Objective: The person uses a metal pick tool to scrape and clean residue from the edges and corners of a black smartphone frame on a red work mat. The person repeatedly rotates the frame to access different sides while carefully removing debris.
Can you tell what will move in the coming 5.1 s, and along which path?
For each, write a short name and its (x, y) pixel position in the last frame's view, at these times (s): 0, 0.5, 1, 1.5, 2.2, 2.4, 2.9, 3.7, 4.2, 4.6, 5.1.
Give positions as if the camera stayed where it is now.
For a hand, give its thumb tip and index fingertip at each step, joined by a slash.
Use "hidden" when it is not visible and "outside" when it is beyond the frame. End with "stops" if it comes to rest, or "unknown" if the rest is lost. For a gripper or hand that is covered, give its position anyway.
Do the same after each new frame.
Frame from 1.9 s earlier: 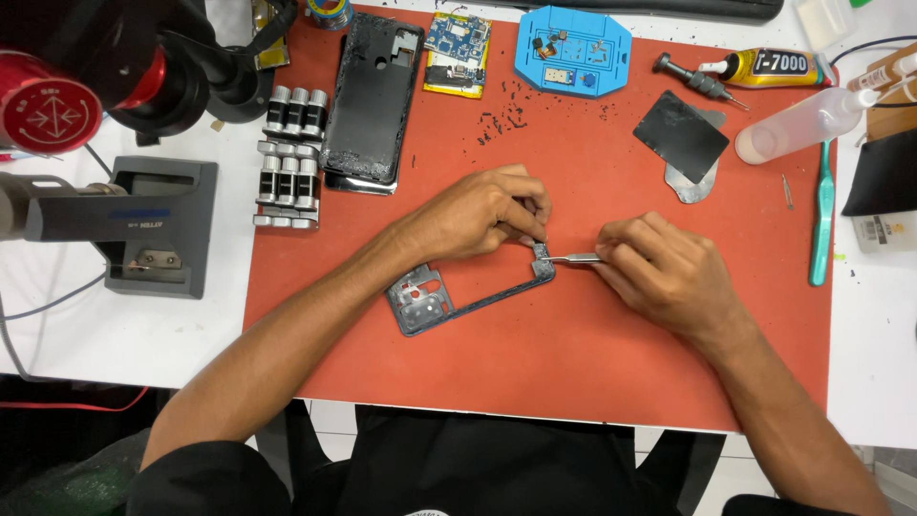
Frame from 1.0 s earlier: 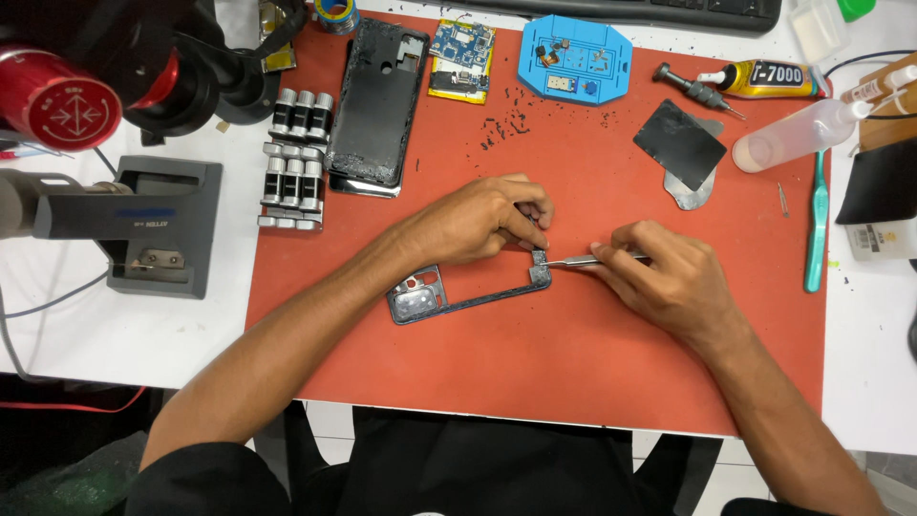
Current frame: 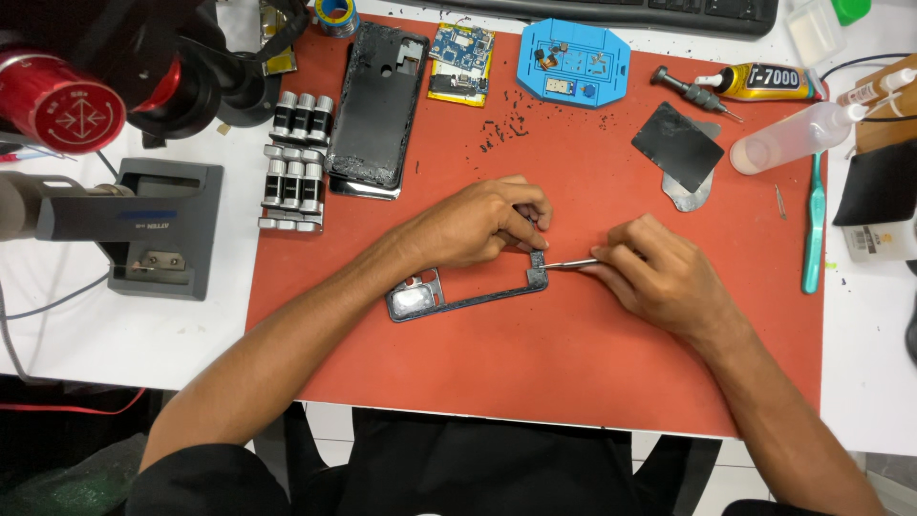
right hand: (593, 258)/(601, 254) (598, 257)/(604, 260) (593, 256)/(599, 250) (591, 260)/(604, 260) (596, 251)/(599, 249) (606, 247)/(612, 260) (591, 252)/(598, 237) (587, 254)/(593, 237) (591, 255)/(603, 249) stops

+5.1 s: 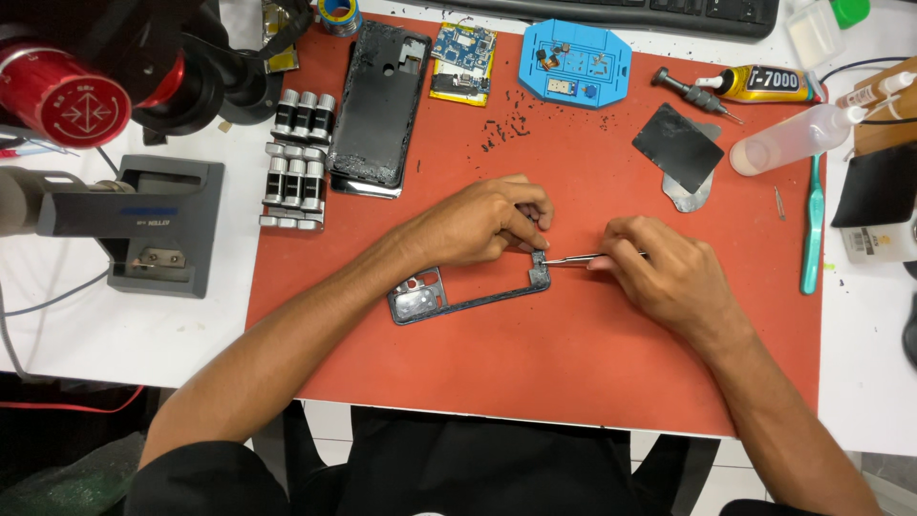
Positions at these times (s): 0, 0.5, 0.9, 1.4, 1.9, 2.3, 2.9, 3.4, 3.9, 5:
right hand: (598, 251)/(608, 250) (596, 251)/(608, 261) (599, 252)/(602, 247) (599, 254)/(601, 263) (601, 253)/(598, 255) (599, 251)/(600, 251) (589, 249)/(595, 239) (588, 252)/(589, 235) (592, 248)/(596, 238) (594, 248)/(604, 252)

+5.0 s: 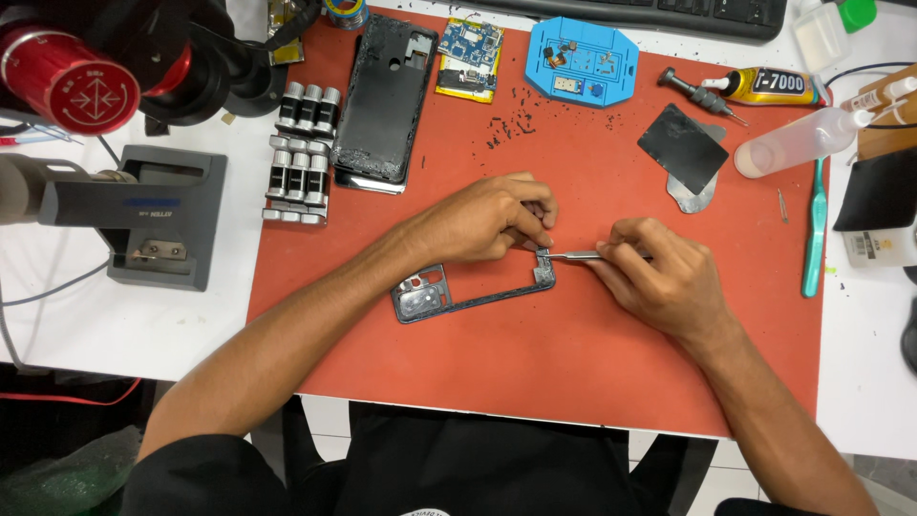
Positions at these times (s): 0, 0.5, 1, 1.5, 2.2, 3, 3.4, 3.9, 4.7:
right hand: (597, 248)/(607, 251) (593, 250)/(600, 243) (590, 250)/(597, 234) (592, 250)/(599, 242) stops

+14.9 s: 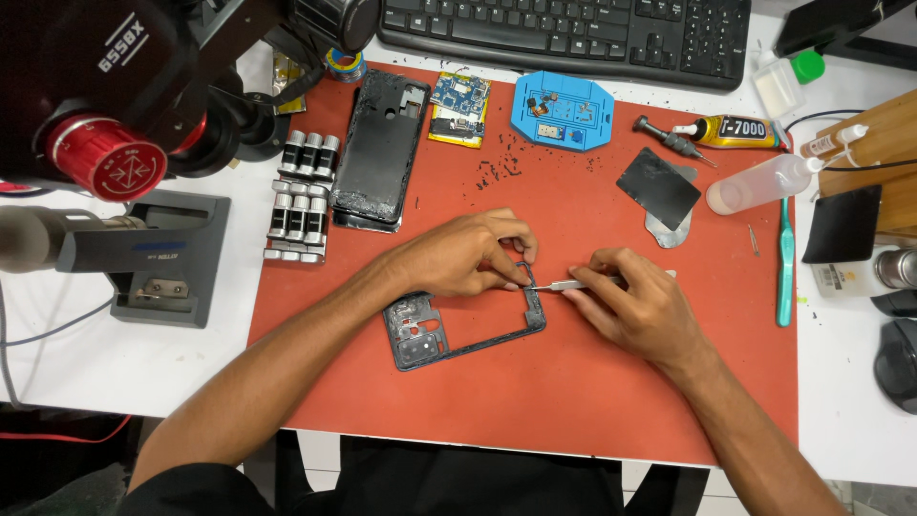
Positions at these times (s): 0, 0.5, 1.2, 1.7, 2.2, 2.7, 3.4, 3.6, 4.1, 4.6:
metal pick tool: (600, 281) (600, 281) (600, 282) (600, 274) (604, 285) (601, 289) (596, 284) (598, 282) (620, 288) (622, 295)
left hand: (517, 288)/(531, 286) (517, 288)/(531, 286) (516, 288)/(528, 286) (516, 289)/(528, 287) (515, 288)/(528, 289) (518, 289)/(529, 288) (516, 288)/(527, 291) (515, 287)/(526, 290) (540, 290)/(541, 272) (546, 298)/(546, 293)

